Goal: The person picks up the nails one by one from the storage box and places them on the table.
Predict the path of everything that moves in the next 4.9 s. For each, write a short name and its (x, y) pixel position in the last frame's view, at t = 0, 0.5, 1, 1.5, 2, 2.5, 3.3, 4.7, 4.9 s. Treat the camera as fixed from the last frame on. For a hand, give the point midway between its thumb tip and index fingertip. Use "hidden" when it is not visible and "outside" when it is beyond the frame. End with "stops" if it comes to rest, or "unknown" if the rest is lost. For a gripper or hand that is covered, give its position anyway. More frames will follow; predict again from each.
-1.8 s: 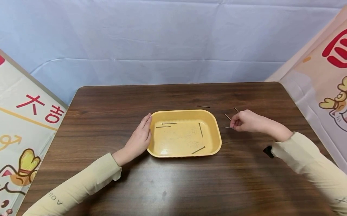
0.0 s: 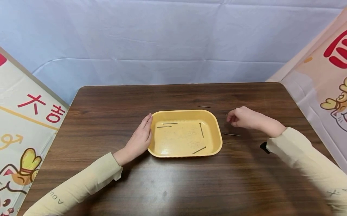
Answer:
right hand: (234, 123) (231, 119) (224, 116) (216, 115) (209, 114) (200, 114) (188, 118) (175, 126) (174, 127)

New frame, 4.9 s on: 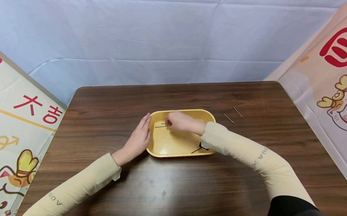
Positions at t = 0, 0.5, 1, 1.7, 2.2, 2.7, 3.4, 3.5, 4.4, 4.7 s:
long metal nail: (162, 127) (162, 127) (161, 127) (161, 129) (162, 130) (163, 130) (166, 127) (167, 127) (178, 123) (185, 121)
right hand: (172, 127) (169, 127) (168, 127) (168, 128) (169, 128) (168, 129) (168, 127) (169, 127) (180, 121) (187, 120)

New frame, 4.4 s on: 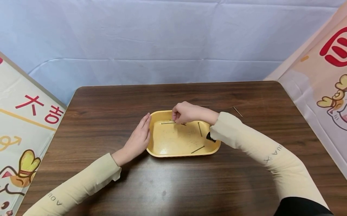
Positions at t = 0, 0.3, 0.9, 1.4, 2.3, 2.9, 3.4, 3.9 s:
long metal nail: (178, 122) (184, 121) (193, 120) (201, 121) (216, 124) (223, 126) (228, 130) (231, 135)
right hand: (180, 121) (187, 120) (195, 119) (204, 118) (219, 122) (226, 125) (231, 129) (234, 133)

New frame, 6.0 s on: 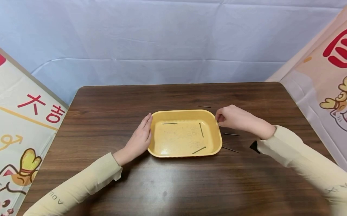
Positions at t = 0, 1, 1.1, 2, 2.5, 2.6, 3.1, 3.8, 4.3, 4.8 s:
right hand: (222, 123) (200, 119) (198, 119) (182, 121) (179, 123) (178, 123) (176, 123) (174, 125) (175, 129) (176, 124)

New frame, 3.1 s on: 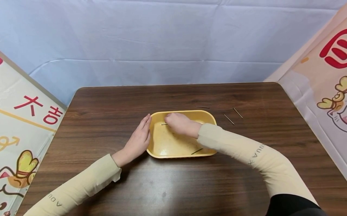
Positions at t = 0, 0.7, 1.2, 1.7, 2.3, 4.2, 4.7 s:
long metal nail: (167, 124) (168, 127) (169, 129) (169, 125) (168, 115) (195, 103) (207, 100)
right hand: (174, 124) (173, 126) (174, 129) (175, 125) (173, 115) (199, 102) (210, 99)

